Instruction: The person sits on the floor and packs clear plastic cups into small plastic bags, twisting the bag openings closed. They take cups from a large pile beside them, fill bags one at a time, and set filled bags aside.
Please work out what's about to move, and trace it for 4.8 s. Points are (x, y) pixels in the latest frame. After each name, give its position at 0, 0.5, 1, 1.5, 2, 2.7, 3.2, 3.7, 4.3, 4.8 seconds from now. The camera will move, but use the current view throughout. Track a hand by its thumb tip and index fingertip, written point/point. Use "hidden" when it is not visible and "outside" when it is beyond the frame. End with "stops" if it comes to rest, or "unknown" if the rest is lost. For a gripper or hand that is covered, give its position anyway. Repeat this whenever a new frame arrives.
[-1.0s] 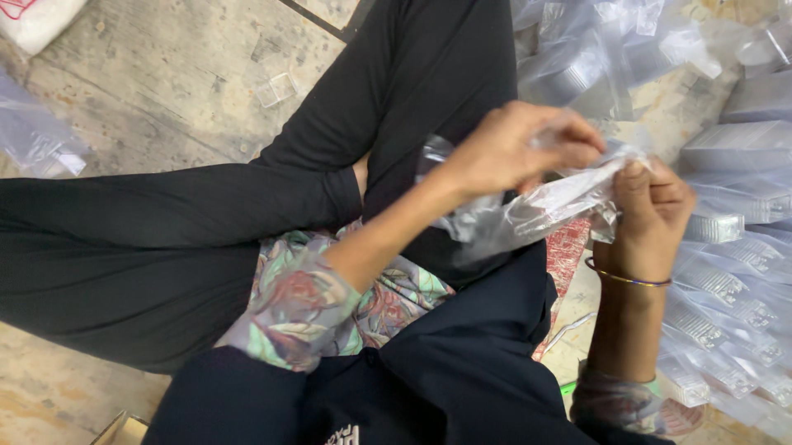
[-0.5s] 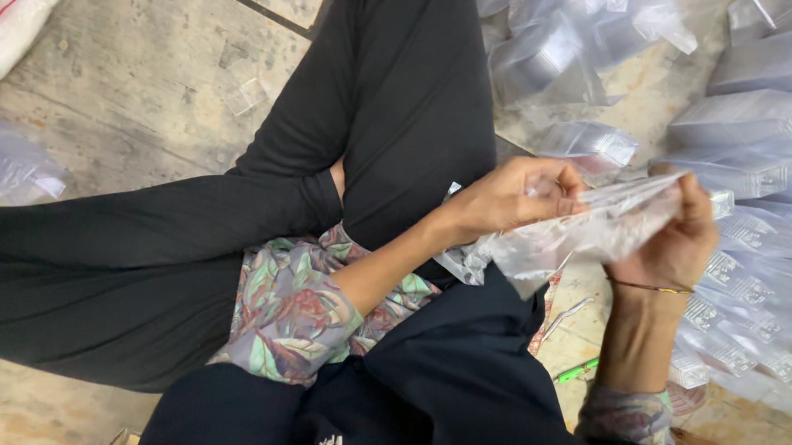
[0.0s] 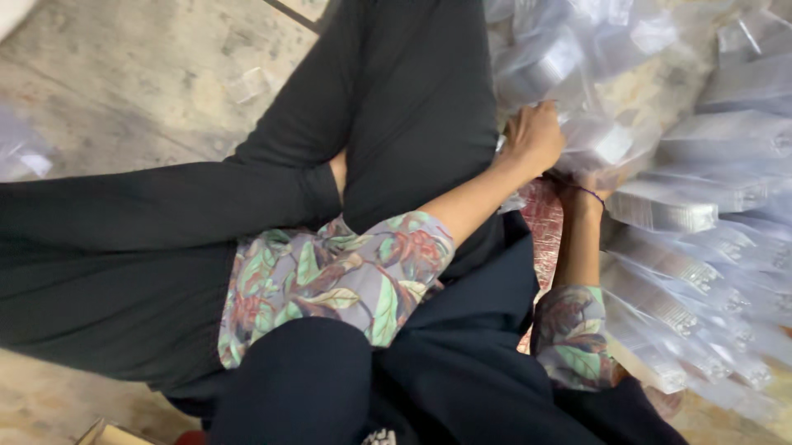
clear plastic bag: (596, 138) (587, 75) (601, 83) (601, 83) (601, 83) (601, 83) (601, 83) hidden hidden hidden
clear plastic bag: (435, 198) (435, 198) (522, 214) (531, 228) (524, 232) (558, 208) (630, 197) (586, 119) (606, 74) hidden
stack of clear plastic cups: (594, 141) (591, 66) (593, 77) (593, 77) (593, 77) (593, 77) (593, 77) hidden hidden hidden
stack of clear plastic cups: (662, 206) (662, 206) (662, 206) (627, 168) (590, 126) (590, 126) (590, 126) (586, 125) (606, 72) hidden
left hand: (551, 126)/(551, 110) (547, 130)/(538, 111) (579, 136)/(581, 137) (572, 137)/(569, 111) (573, 151)/(572, 118) (572, 159)/(581, 158) (573, 153)/(573, 160) (551, 114)/(546, 98) (565, 152)/(559, 144) (545, 196)/(545, 201)
right hand: (582, 133)/(587, 127) (591, 75)/(605, 66) (679, 209)/(698, 191) (634, 173)/(662, 154) (570, 172)/(577, 174) (628, 162)/(609, 158) (717, 148)/(684, 149) (610, 116)/(604, 101) (718, 101)/(738, 74) (358, 36)/(354, 24)

